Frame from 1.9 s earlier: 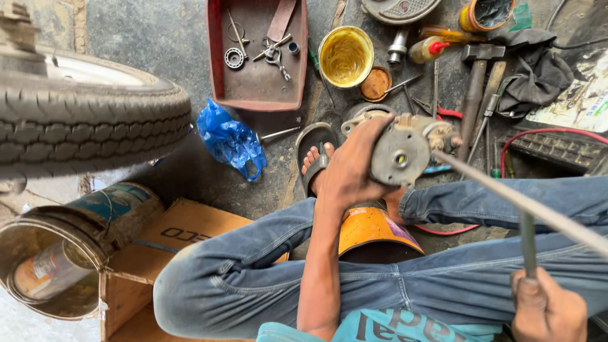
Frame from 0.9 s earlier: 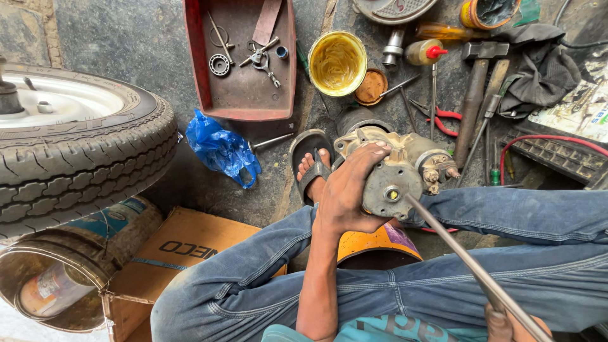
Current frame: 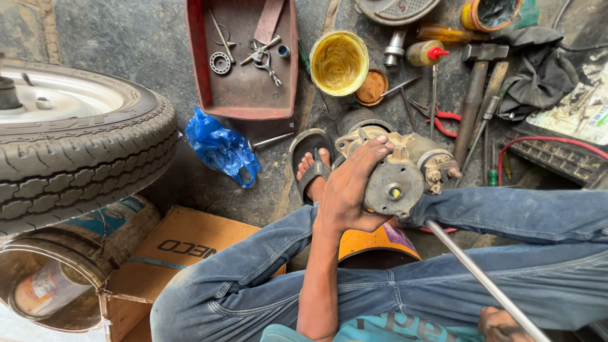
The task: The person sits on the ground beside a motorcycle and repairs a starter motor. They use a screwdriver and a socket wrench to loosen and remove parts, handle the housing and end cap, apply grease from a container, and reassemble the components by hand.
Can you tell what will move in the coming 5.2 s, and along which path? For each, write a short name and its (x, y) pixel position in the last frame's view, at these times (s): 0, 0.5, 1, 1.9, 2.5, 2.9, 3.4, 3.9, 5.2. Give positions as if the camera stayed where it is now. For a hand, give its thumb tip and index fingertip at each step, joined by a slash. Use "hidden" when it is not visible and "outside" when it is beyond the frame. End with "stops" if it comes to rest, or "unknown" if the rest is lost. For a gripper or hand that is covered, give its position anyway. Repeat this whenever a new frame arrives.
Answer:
grey metal starter motor: (397, 178) (397, 179) (397, 178) (396, 176) (397, 174) (398, 174) (397, 172) (394, 168) (392, 164)
long T-handle socket wrench: (488, 283) (480, 280) (501, 284) (538, 275) (517, 246) (556, 274) (482, 212) (572, 222) (455, 107)
left hand: (397, 206)/(385, 150) (397, 207)/(383, 150) (399, 205)/(383, 149) (395, 202)/(384, 148) (394, 199)/(384, 146) (394, 200)/(384, 144) (395, 194)/(380, 139) (391, 192)/(373, 126) (404, 190)/(368, 110)
right hand: (487, 301)/(488, 299) (487, 303)/(488, 301) (487, 303)/(490, 301) (492, 303)/(493, 302) (490, 299)/(497, 303) (492, 294)/(497, 296) (485, 288)/(488, 281) (535, 269)/(523, 275) (454, 151)/(459, 142)

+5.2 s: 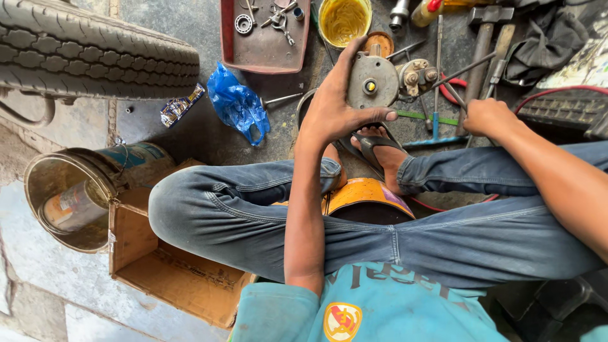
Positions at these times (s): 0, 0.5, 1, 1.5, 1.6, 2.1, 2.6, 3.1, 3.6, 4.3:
long T-handle socket wrench: (462, 74) (468, 72) (443, 76) (446, 74) (446, 74) (446, 76) (458, 68) (459, 65) stops
long thin bolt: (250, 10) (250, 10) (250, 10) (250, 10) (250, 10) (250, 10) (250, 10) (250, 10) (267, 13) (270, 17)
left hand: (393, 119)/(360, 34) (391, 121)/(359, 44) (395, 124)/(375, 46) (387, 125)/(373, 48) (387, 125)/(369, 45) (385, 122)/(362, 36) (255, 38)/(252, 34) (248, 4)/(245, 4) (255, 18)/(247, 8) (259, 18)/(257, 20)
right hand: (460, 118)/(467, 112) (467, 115)/(473, 108) (445, 67)/(457, 63) (444, 71)/(441, 52) (444, 78)/(437, 58) (449, 73)/(449, 48) (457, 78)/(455, 49) (475, 85)/(473, 58) (462, 91)/(458, 66) (460, 81)/(463, 58)

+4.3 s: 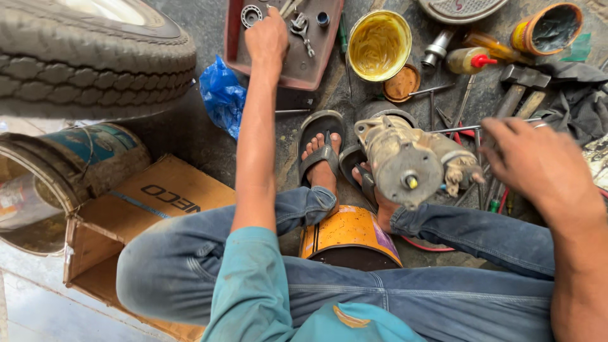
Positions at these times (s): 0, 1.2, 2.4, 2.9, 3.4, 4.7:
grey metal starter motor: (407, 163) (407, 163) (407, 163) (407, 163) (407, 163) (419, 130)
long T-handle socket wrench: (483, 126) (501, 179) hidden hidden hidden hidden
long thin bolt: (287, 8) (447, 172) hidden hidden hidden hidden
left hand: (274, 6)/(271, 7) (357, 138)/(359, 114) (473, 147)/(464, 144) (487, 155)/(520, 128) (459, 129)/(522, 131) (397, 98)/(413, 89)
right hand: (484, 149)/(493, 125) (461, 212)/(458, 193) (430, 214)/(443, 221) (441, 205)/(419, 196) (439, 204)/(419, 198) (447, 167)/(447, 150)

